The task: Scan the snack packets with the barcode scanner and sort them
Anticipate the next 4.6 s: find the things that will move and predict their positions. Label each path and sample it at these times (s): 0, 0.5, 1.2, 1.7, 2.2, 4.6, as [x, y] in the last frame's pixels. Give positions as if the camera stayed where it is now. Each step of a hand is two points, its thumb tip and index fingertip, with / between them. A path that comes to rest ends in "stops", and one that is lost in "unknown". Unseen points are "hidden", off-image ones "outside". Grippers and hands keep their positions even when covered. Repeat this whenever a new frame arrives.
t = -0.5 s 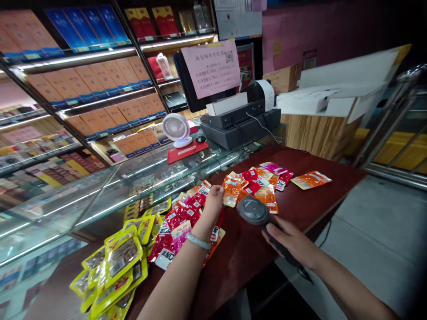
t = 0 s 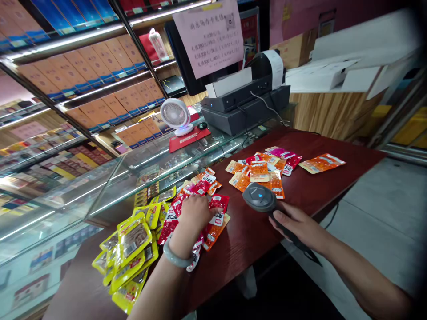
gray handheld barcode scanner: [263, 201] [254, 206] [268, 205] [238, 194] [221, 197] [220, 175]
red snack packet: [216, 206] [226, 200] [252, 169] stops
orange snack packet: hidden hidden hidden [210, 184] [210, 184] [207, 167]
left hand: [219, 206]/[206, 205] [225, 209]/[217, 202] [251, 176]/[244, 172] [212, 187]/[212, 183] [203, 187]/[200, 182] [209, 178]/[208, 184]
right hand: [271, 211]/[265, 213] [263, 214]/[254, 215] [278, 214]/[270, 213] [245, 197]/[241, 206] [224, 196]/[224, 211] [215, 180]/[219, 181]

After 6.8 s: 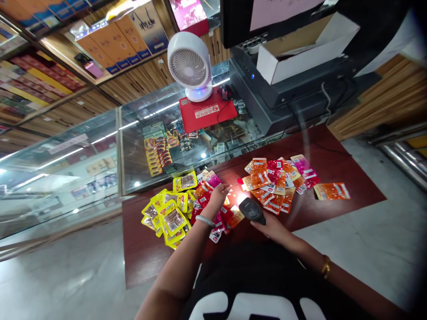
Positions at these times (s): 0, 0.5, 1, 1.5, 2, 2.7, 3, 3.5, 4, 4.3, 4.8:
gray handheld barcode scanner: [252, 210] [255, 213] [257, 214] [254, 218] [256, 217] [242, 219] [238, 214] [243, 211] [249, 213] [247, 215] [245, 215]
orange snack packet: [235, 216] [235, 216] [232, 218] [238, 208] [242, 201] [269, 189] stops
red snack packet: hidden hidden hidden hidden hidden hidden [208, 206] [220, 202] [245, 194] [251, 194] [251, 194]
left hand: [231, 188]/[232, 185] [237, 210]/[236, 204] [232, 214]/[227, 205] [232, 211]/[231, 204] [240, 205]/[236, 196] [213, 214]/[202, 212] [212, 211]/[209, 208] [212, 203]/[213, 205] [229, 199]/[230, 195] [213, 207]/[205, 197] [213, 204]/[210, 203]
right hand: [251, 222]/[249, 213] [255, 225]/[254, 215] [257, 226]/[256, 216] [255, 232]/[252, 220] [256, 229]/[253, 218] [244, 232]/[241, 220] [240, 229]/[237, 217] [243, 225]/[240, 213] [248, 226]/[246, 215] [247, 228]/[244, 216] [245, 228]/[242, 216]

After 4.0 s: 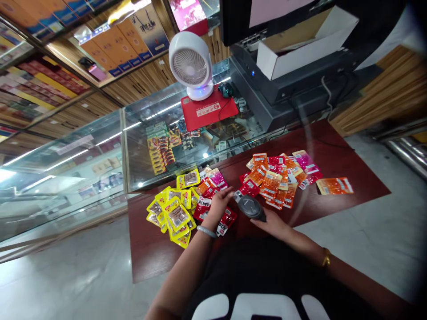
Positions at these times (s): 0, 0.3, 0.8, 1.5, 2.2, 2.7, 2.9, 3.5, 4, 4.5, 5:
red snack packet: hidden hidden [216, 202] [229, 197] [259, 189] [259, 189] [259, 189] hidden hidden hidden hidden
red snack packet: hidden hidden hidden hidden [221, 199] [224, 198] [232, 196] [256, 190] [256, 190] hidden hidden
red snack packet: hidden hidden hidden [230, 224] [230, 224] [230, 224] [230, 224] [230, 224] [225, 218] [237, 202] [249, 195]
left hand: [231, 195]/[232, 191] [215, 203]/[208, 194] [216, 200]/[213, 199] [223, 191]/[223, 197] [224, 196]/[219, 189] [224, 201]/[220, 194] [230, 202]/[227, 197] [239, 201]/[240, 192] [231, 216]/[229, 210] [234, 209]/[230, 200] [242, 203]/[242, 196]

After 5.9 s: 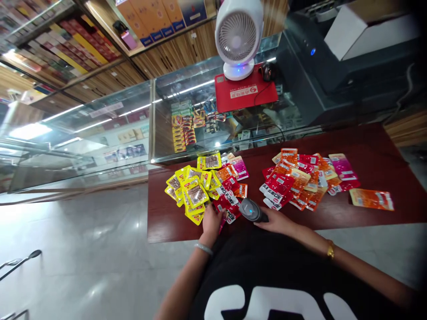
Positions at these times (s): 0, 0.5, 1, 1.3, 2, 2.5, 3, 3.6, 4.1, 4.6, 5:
gray handheld barcode scanner: [252, 211] [256, 209] [264, 207] [268, 209] [265, 208] [265, 208] [264, 204] [269, 203] [268, 206] stops
red snack packet: [221, 210] [238, 200] [264, 178] [313, 179] [339, 169] stops
red snack packet: hidden hidden hidden hidden [233, 186] [233, 186] [238, 185] [255, 186] [294, 186] stops
orange snack packet: [240, 190] [240, 190] [240, 190] [240, 190] [240, 190] [240, 190] [240, 190] [244, 192] [246, 193] [256, 187] [264, 182]
left hand: [223, 209]/[215, 204] [235, 204]/[234, 204] [244, 188]/[243, 189] [268, 186]/[267, 181] [233, 194]/[226, 179] [231, 193]/[227, 186] [233, 186]/[233, 185] [248, 183]/[249, 185] [241, 194]/[241, 189] unknown
right hand: [254, 224]/[250, 213] [258, 224]/[254, 211] [265, 220]/[260, 209] [270, 222]/[265, 211] [266, 220]/[262, 209] [265, 220]/[262, 208] [264, 217]/[260, 204] [267, 215]/[264, 204] [268, 218]/[265, 208] stops

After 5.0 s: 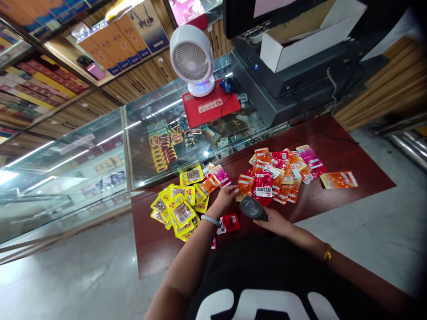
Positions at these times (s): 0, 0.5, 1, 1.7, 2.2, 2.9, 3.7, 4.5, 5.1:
gray handheld barcode scanner: [253, 209] [250, 207] [247, 208] [254, 211] [251, 211] [252, 209] [243, 203] [247, 208] [247, 209]
orange snack packet: [211, 184] [213, 182] [229, 193] [252, 185] [252, 185] hidden hidden hidden hidden
orange snack packet: hidden hidden hidden [227, 198] [241, 194] [264, 188] stops
magenta snack packet: [221, 176] [221, 176] [221, 176] [221, 176] [221, 176] [228, 181] [227, 188] [231, 181] [231, 181]
red snack packet: hidden hidden hidden hidden hidden hidden [207, 179] [207, 179] [217, 187]
left hand: [238, 190]/[240, 186] [213, 185]/[210, 182] [223, 189]/[219, 187] [225, 200]/[218, 193] unknown
right hand: [253, 221]/[249, 211] [251, 220]/[248, 209] [248, 221]/[244, 209] [255, 224]/[251, 213] [252, 224]/[248, 212] [253, 222]/[250, 211] [244, 216]/[239, 205] [247, 221]/[243, 208] [247, 221]/[243, 209]

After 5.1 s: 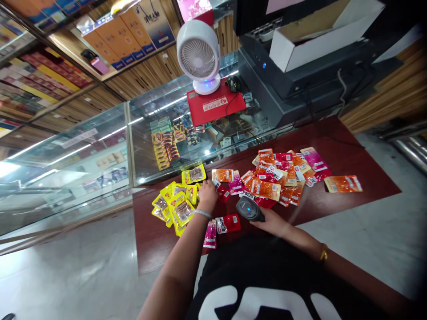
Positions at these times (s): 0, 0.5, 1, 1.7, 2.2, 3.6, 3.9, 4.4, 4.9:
gray handheld barcode scanner: [250, 210] [248, 209] [250, 208] [250, 206] [252, 208] [251, 210] [249, 214] [241, 220] [242, 211]
red snack packet: [220, 187] [226, 197] [253, 182] [253, 182] hidden hidden hidden hidden hidden
orange snack packet: [223, 175] [223, 175] [229, 173] [232, 181] [246, 181] [245, 174] stops
red snack packet: [228, 224] [228, 224] [228, 224] [228, 224] [228, 224] [234, 199] [243, 185] stops
magenta snack packet: [210, 235] [210, 235] [210, 235] [210, 235] [210, 235] [210, 235] [210, 235] [208, 233] [217, 214]
left hand: [218, 192]/[212, 184] [214, 194]/[212, 194] [226, 180]/[224, 175] [222, 185]/[220, 185] [237, 185]/[237, 183] [234, 202]/[229, 197] [220, 202]/[220, 199] [212, 237]/[206, 232] [223, 214]/[218, 211]
right hand: [250, 222]/[246, 209] [248, 222]/[244, 211] [251, 221]/[247, 209] [250, 219]/[247, 208] [252, 222]/[249, 211] [252, 223]/[247, 211] [251, 226]/[247, 214] [246, 233]/[242, 223] [244, 225]/[240, 214]

